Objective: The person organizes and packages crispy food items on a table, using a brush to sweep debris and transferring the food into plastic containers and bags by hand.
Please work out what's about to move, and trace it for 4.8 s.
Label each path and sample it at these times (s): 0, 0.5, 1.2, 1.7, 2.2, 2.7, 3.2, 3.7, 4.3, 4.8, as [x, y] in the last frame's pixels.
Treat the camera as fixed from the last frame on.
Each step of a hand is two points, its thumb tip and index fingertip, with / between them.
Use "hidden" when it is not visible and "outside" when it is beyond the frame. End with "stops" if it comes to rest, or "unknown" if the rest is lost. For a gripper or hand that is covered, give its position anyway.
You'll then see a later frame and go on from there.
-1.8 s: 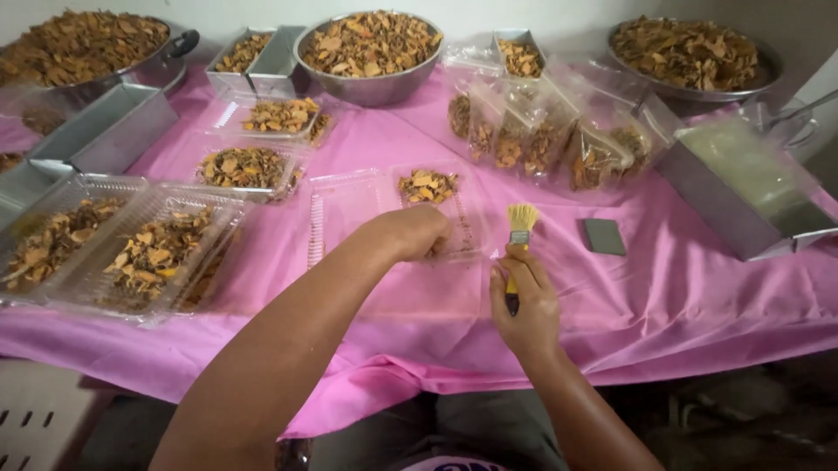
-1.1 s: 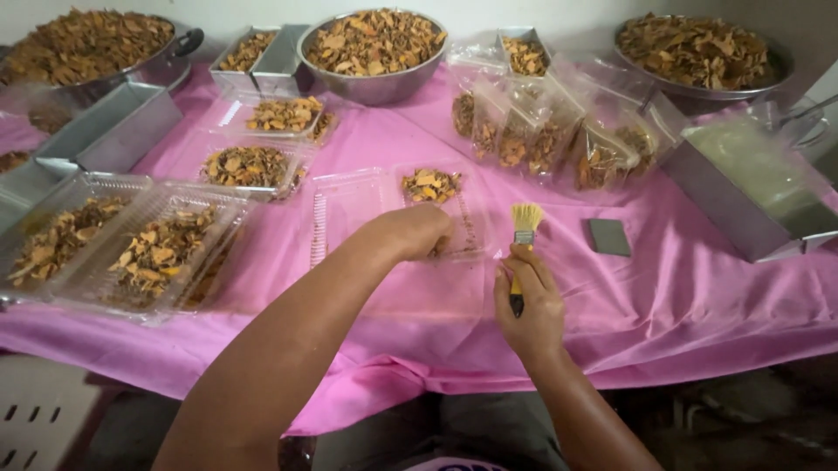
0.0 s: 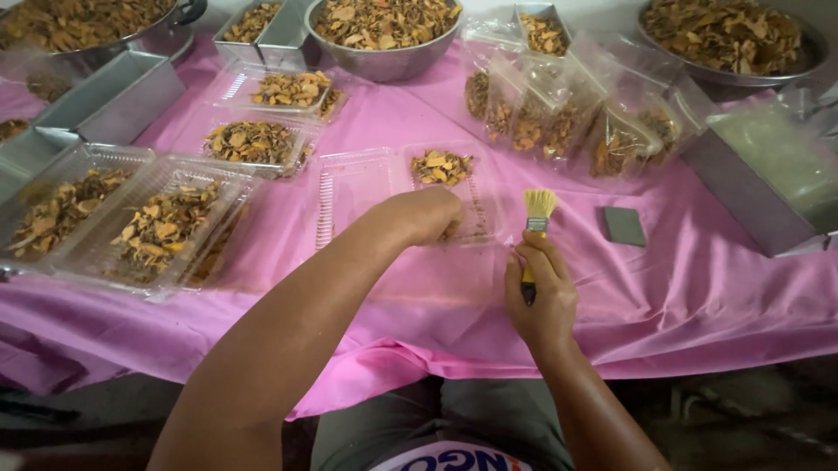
yellow-handled paintbrush: [534, 243] [535, 243] [535, 242] [539, 224] [501, 216] [528, 233] [522, 212] [482, 207] [464, 237] [476, 207]
left hand: [440, 239]/[445, 242] [439, 238]/[444, 239] [436, 244]/[440, 253] [434, 243]/[445, 230] [433, 187]/[437, 174] [410, 171]/[433, 151] [432, 222]/[461, 206] [369, 308]/[390, 277] [355, 306]/[390, 286] [351, 308]/[389, 290]
right hand: [513, 257]/[517, 250] [513, 257]/[515, 250] [513, 257]/[517, 249] [529, 239]/[520, 234] [505, 231]/[501, 225] [530, 244]/[522, 239] [544, 200]/[535, 195] [489, 168]/[485, 180] [461, 211]/[455, 217] [475, 193]/[473, 193]

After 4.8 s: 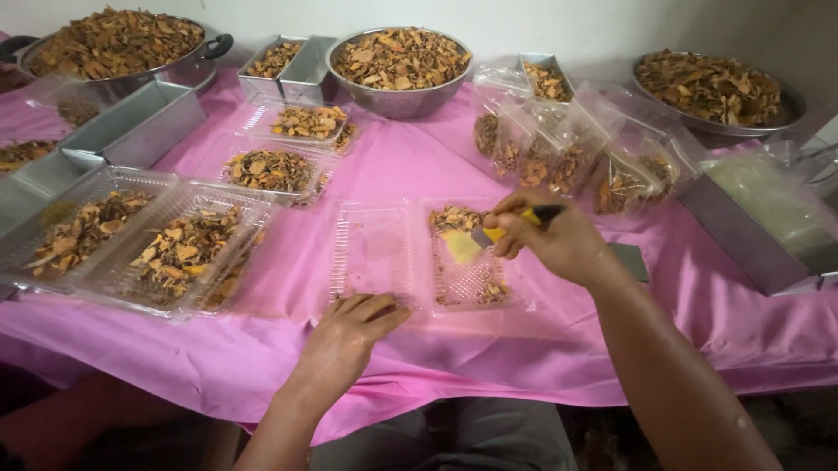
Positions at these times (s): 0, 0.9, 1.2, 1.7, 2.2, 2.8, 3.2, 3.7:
yellow-handled paintbrush: [498, 232] [481, 238] [486, 228] [515, 248] [524, 240] [514, 266] [518, 257] [523, 222]
left hand: [368, 330]/[407, 313] [377, 329]/[409, 311] [395, 321]/[412, 288] [410, 315]/[435, 299] [401, 324]/[435, 307] [402, 327]/[433, 304] [396, 326]/[432, 302] [395, 331]/[437, 306]
right hand: [498, 219]/[495, 218] [479, 207]/[475, 217] [490, 196]/[480, 209] [511, 228]/[504, 236] [523, 216]/[515, 228] [505, 250]/[503, 261] [506, 239]/[505, 252] [523, 200]/[513, 197]

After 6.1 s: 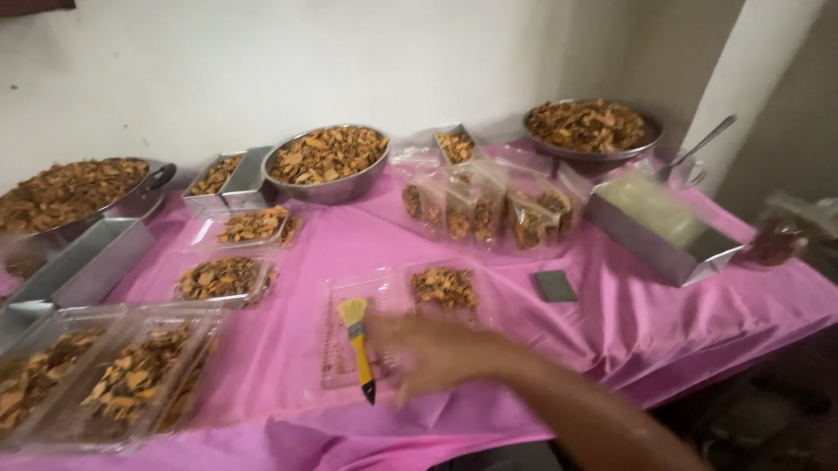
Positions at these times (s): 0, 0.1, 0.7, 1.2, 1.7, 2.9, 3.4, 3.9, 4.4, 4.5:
small clear zip bag: hidden hidden [666, 184] [704, 205] [402, 373] [391, 439] [401, 465] [399, 452] [403, 447] [401, 445]
right hand: [381, 397]/[363, 340] [484, 292]/[472, 286] [662, 195]/[666, 206] [704, 183]/[699, 179] [446, 342]/[441, 345] [409, 429]/[397, 422] [402, 451]/[414, 452] [416, 437]/[406, 433] [412, 432]/[399, 427] [410, 442]/[397, 429]

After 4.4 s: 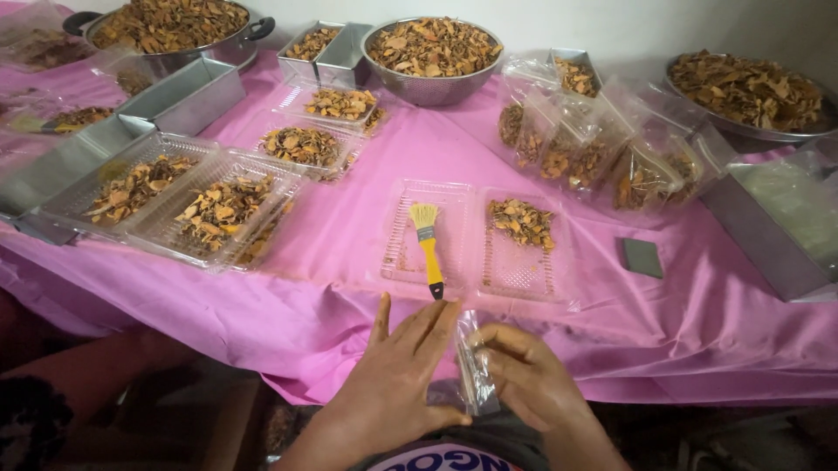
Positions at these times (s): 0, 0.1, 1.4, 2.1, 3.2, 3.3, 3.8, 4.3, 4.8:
small clear zip bag: [469, 366] [467, 364] [483, 350] [500, 344] [486, 343] [468, 338] [481, 347] [477, 361] [462, 292]
left hand: [466, 427]/[458, 304] [467, 423]/[461, 304] [493, 442]/[463, 306] [476, 384]/[483, 357] [472, 386]/[466, 406] [489, 382]/[483, 404] [509, 419]/[500, 316] [473, 416]/[476, 320] [450, 322]/[451, 247]
right hand: [481, 357]/[467, 347] [476, 364]/[465, 349] [483, 365]/[492, 367] [504, 372]/[484, 376] [496, 345]/[519, 294] [494, 333]/[503, 295] [482, 351]/[470, 322] [467, 356]/[448, 339] [492, 286]/[481, 258]

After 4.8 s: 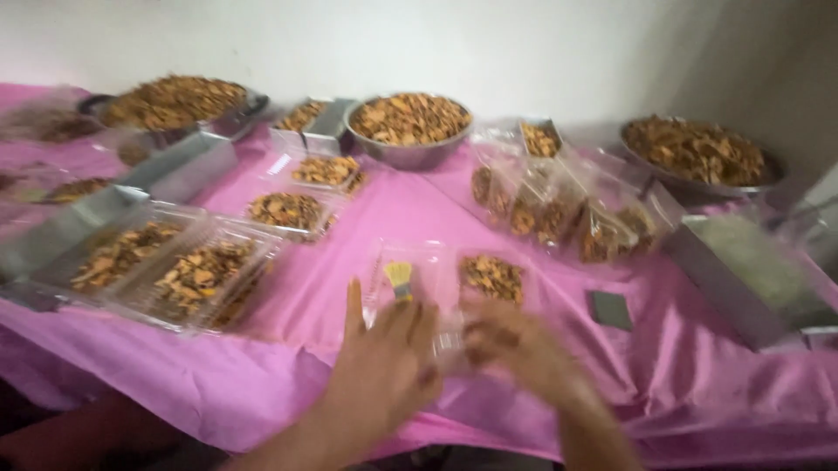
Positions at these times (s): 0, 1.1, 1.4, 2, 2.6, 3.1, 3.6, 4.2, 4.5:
small clear zip bag: [443, 340] [415, 265] [432, 266] [429, 244] [396, 257] [436, 268] [427, 260] [389, 207] [388, 249]
small heap of crispy brown chips: [492, 277] [470, 289] [468, 287] [468, 287] [455, 277] [466, 282] [458, 288] [458, 288] [452, 285]
left hand: [432, 371]/[431, 297] [406, 285]/[405, 238] [429, 288]/[422, 243] [442, 273]/[427, 227] [395, 279]/[390, 226] [432, 289]/[427, 238] [427, 283]/[421, 238] [404, 227]/[404, 194] [387, 265]/[386, 228]
right hand: [472, 334]/[461, 307] [468, 282]/[456, 263] [446, 267]/[445, 239] [453, 242]/[446, 224] [452, 292]/[447, 284] [453, 253]/[452, 233] [460, 272]/[435, 245] [454, 261]/[450, 241] [453, 297]/[444, 273]

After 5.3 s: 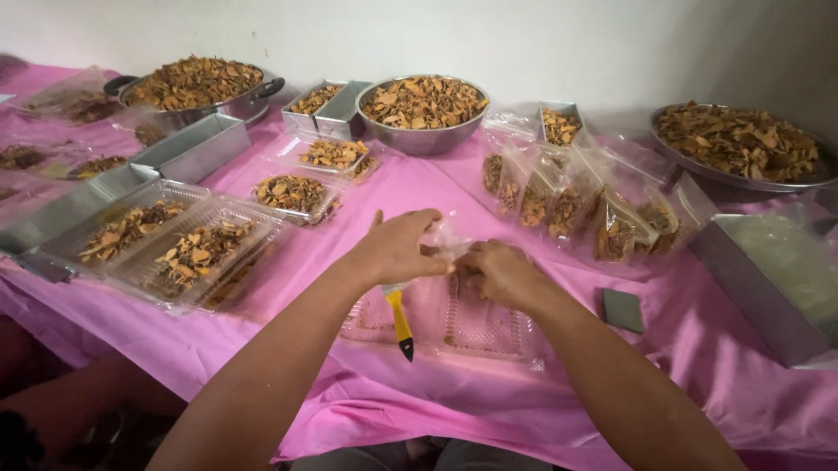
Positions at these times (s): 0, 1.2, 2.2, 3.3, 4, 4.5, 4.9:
small clear zip bag: [444, 241] [457, 245] [444, 237] [434, 247] [454, 256] [460, 259] [453, 253]
small heap of crispy brown chips: [470, 277] [487, 263] [495, 280] [479, 277] [482, 262] [486, 264] [483, 273]
left hand: [448, 266]/[438, 214] [455, 271]/[453, 218] [463, 270]/[456, 210] [420, 264]/[424, 225] [449, 283]/[443, 235] [461, 282]/[451, 235] [456, 279]/[443, 232]
right hand: [469, 286]/[467, 275] [470, 244]/[478, 225] [476, 258]/[470, 244] [488, 283]/[477, 279] [472, 265]/[471, 233] [465, 252]/[475, 235] [474, 249]/[465, 244]

